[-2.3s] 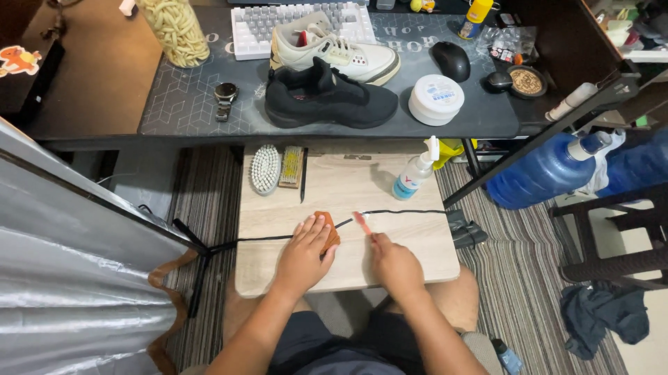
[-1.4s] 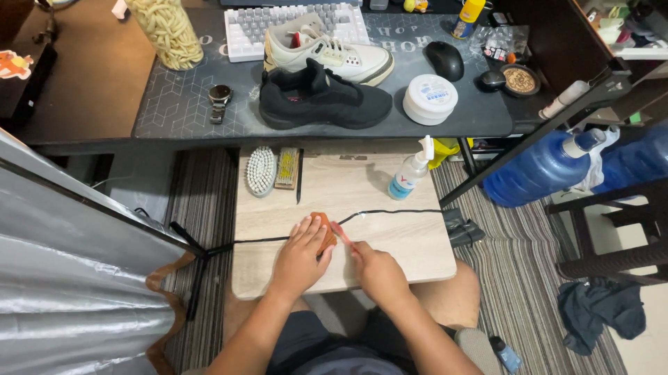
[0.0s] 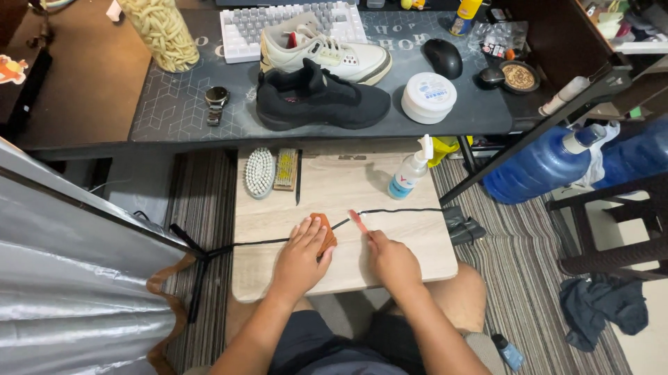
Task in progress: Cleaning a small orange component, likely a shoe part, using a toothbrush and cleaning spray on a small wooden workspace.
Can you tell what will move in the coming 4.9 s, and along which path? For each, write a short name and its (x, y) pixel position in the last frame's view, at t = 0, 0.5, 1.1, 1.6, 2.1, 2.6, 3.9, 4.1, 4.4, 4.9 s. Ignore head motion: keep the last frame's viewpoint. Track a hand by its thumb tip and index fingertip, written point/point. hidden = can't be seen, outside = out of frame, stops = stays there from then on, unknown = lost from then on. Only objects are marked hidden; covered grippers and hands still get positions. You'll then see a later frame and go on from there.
red toothbrush: (361, 225) (351, 227) (347, 228) (345, 233) (348, 230) (366, 221) (363, 223) (345, 235) (364, 222) (348, 229)
right hand: (371, 243)/(372, 236) (363, 247)/(363, 240) (360, 246)/(360, 240) (358, 250)/(358, 246) (362, 248)/(360, 244) (376, 240)/(376, 236) (372, 243)/(372, 238) (357, 251)/(357, 247) (374, 239)/(375, 235) (361, 248)/(361, 242)

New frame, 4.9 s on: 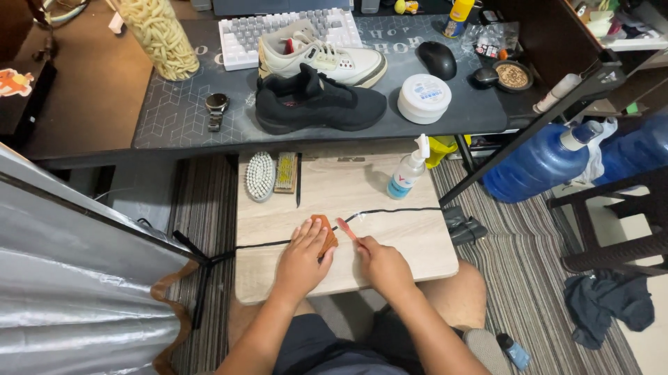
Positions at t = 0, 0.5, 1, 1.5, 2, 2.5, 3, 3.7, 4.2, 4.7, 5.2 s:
red toothbrush: (348, 231) (364, 222) (352, 233) (359, 229) (348, 235) (349, 232) (347, 235) (349, 233) (347, 236) (361, 226) (348, 234)
right hand: (361, 249)/(360, 244) (374, 239)/(375, 236) (365, 252)/(365, 246) (369, 247)/(370, 243) (362, 252)/(362, 247) (361, 251)/(361, 247) (359, 253)/(359, 249) (362, 251)/(362, 246) (358, 253)/(359, 249) (370, 246)/(372, 241) (360, 253)/(361, 247)

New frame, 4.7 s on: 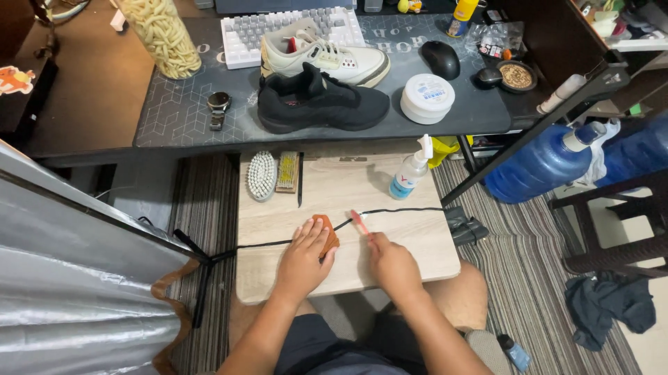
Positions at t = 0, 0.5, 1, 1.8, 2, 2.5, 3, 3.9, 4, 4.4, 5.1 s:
red toothbrush: (361, 225) (348, 233) (349, 233) (361, 225) (346, 236) (345, 234) (355, 228) (361, 226) (364, 227) (362, 228) (345, 179)
right hand: (371, 245)/(372, 240) (360, 253)/(361, 247) (360, 251)/(361, 246) (372, 244)/(373, 239) (359, 254)/(359, 249) (359, 253)/(359, 249) (366, 247)/(368, 244) (372, 245)/(373, 240) (374, 244)/(376, 240) (373, 247)/(374, 242) (367, 196)/(354, 182)

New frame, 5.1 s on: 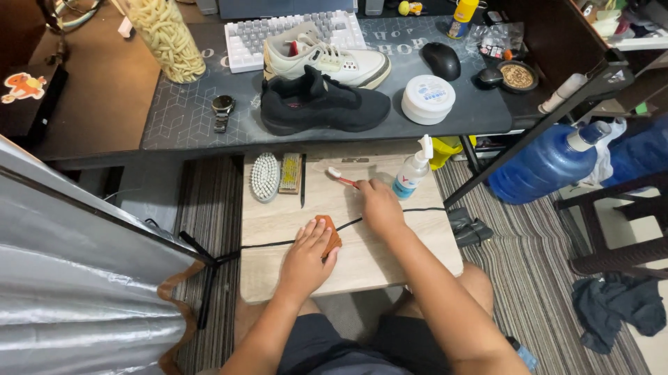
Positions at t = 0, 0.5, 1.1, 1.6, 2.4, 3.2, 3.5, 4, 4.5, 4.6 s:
clear spray bottle with blue label: (411, 174) (411, 174) (410, 170) (412, 174) (405, 238) (421, 181) (414, 175) stops
right hand: (370, 199)/(357, 184) (359, 193)/(354, 178) (389, 176)/(422, 147) (394, 177)/(425, 154) (387, 225)/(399, 201) (415, 163)/(438, 144) (408, 159)/(431, 142) (419, 179)/(439, 162) (392, 228)/(385, 209) (392, 230)/(384, 210)

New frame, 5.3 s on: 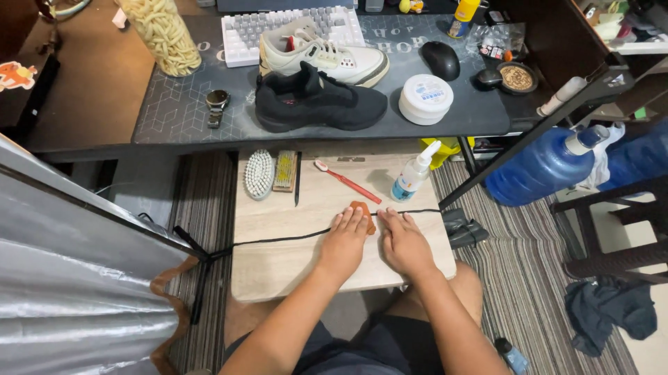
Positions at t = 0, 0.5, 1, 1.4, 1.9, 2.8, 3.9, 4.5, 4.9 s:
orange cloth: (362, 217) (354, 219) (343, 221) (327, 223) (311, 224) (360, 221) (353, 220) (325, 221) (369, 216)
black shoelace: (328, 230) (368, 216) (359, 218) (346, 221) (342, 222) (321, 229) (366, 218) (343, 220) (337, 225)
left hand: (366, 236)/(365, 217) (355, 239)/(354, 220) (345, 242)/(345, 223) (330, 243)/(328, 224) (314, 244)/(311, 224) (367, 240)/(361, 221) (359, 235)/(351, 225) (332, 235)/(324, 226) (381, 236)/(380, 223)

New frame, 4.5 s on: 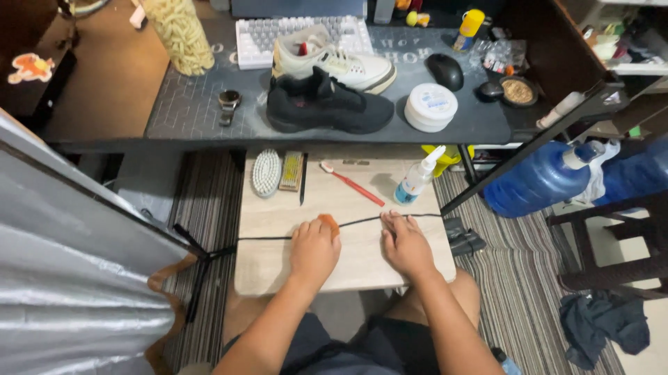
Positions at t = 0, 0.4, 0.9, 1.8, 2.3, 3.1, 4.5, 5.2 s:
orange cloth: (329, 224) (372, 221) (368, 224) (335, 234) (335, 239) (352, 229) (346, 240) (347, 240)
black shoelace: (347, 223) (341, 228) (340, 229) (348, 226) (349, 227) (373, 222) (359, 225) (359, 224)
left hand: (336, 238)/(328, 229) (383, 241)/(383, 228) (375, 241)/(372, 230) (335, 250)/(334, 235) (334, 257)/(336, 235) (367, 233)/(340, 203) (343, 232)/(336, 213) (345, 233)/(337, 214)

